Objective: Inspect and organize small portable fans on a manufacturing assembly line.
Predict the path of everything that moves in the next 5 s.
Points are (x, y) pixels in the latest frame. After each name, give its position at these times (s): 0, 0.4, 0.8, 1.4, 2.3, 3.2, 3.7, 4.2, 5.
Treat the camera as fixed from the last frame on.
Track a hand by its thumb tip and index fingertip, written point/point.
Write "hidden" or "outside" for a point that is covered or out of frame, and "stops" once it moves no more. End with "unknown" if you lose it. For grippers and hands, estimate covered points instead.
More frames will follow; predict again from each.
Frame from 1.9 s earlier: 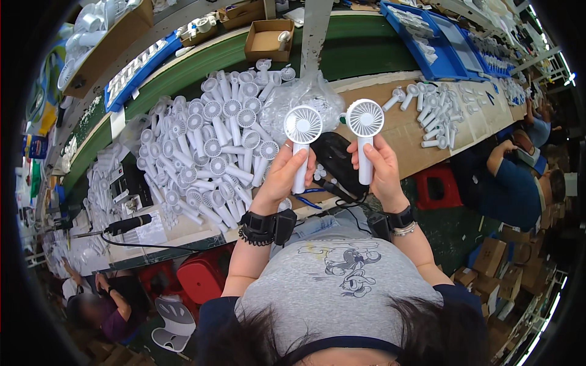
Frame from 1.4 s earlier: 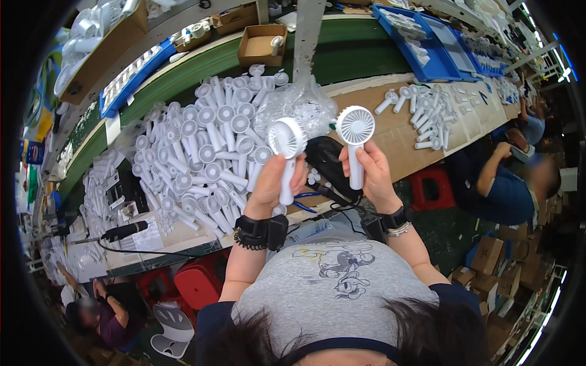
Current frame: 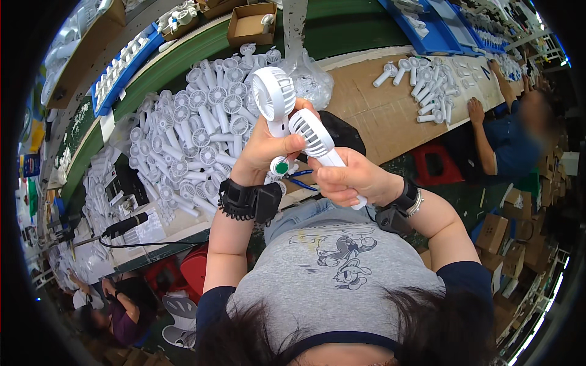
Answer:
white handheld fan: (274, 101) (296, 106) (298, 125) (288, 127) (314, 145) (312, 142) (266, 129) (314, 114) hidden
white handheld fan: (320, 146) (330, 156) (336, 169) (367, 118) (347, 139) (329, 164) (295, 126) (337, 115) hidden
translucent white plastic tray: (455, 25) (455, 25) (455, 25) (455, 25) (455, 25) (455, 25) (455, 25) (455, 25) (492, 15)
left hand: (305, 141)/(313, 110) (317, 165)/(330, 124) (330, 183)/(338, 135) (320, 143)/(313, 126) (337, 170)/(332, 151) (335, 173)/(334, 152) (293, 142)/(293, 130) (334, 129)/(330, 123) (279, 159)/(283, 163)
right hand: (323, 160)/(318, 177) (321, 189)/(346, 193) (326, 207)/(354, 204) (350, 118)/(339, 135) (359, 100)/(353, 106) (342, 123)/(343, 130) (388, 105)/(384, 98) (442, 80)/(436, 76) (457, 42)/(454, 42)

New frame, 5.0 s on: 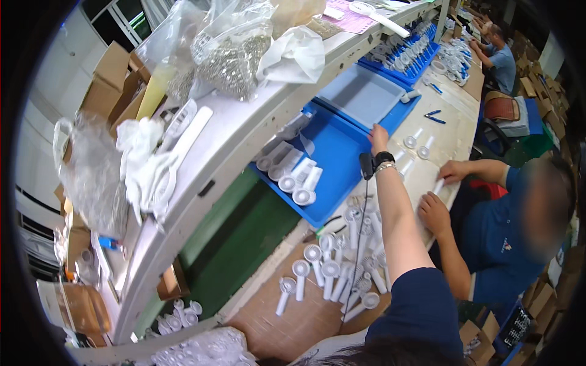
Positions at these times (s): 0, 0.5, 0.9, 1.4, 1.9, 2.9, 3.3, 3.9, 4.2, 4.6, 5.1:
translucent white plastic tray: (359, 94) (371, 99) (373, 85) (387, 90) (343, 275) outside outside outside outside outside outside
left hand: (251, 362)/(256, 363) (249, 346)/(255, 347) (246, 340)/(253, 342) (254, 357)/(263, 358) (242, 362)/(245, 360) outside outside outside outside outside outside
right hand: (373, 123)/(370, 126) (377, 113)/(377, 119) (375, 97)/(377, 100) (413, 122)/(418, 130) (428, 292)/(431, 291) unknown

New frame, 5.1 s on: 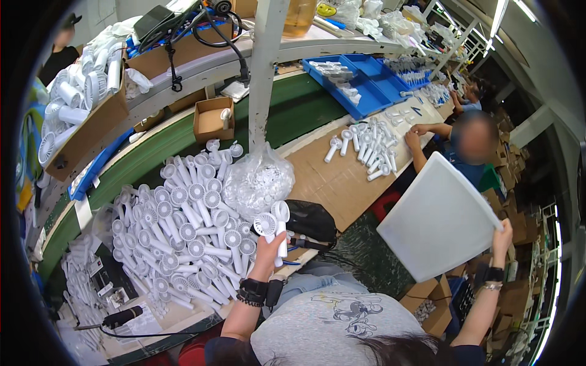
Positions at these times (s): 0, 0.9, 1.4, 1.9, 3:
white handheld fan: (266, 228) (241, 240) (240, 240) (256, 247) (254, 239)
white handheld fan: (281, 223) (253, 233) (253, 232) (265, 234) (261, 226)
translucent white plastic tray: (438, 220) (347, 182) (342, 127) (318, 103) (287, 109)
left hand: (283, 233)/(282, 231) (257, 244)/(255, 241) (259, 241)/(255, 239) (276, 242)/(271, 241) (272, 236)/(268, 236)
right hand: (501, 223)/(502, 228) (427, 230)/(425, 224) (402, 172)/(400, 168) (341, 138)/(338, 136) (300, 153)/(297, 154)

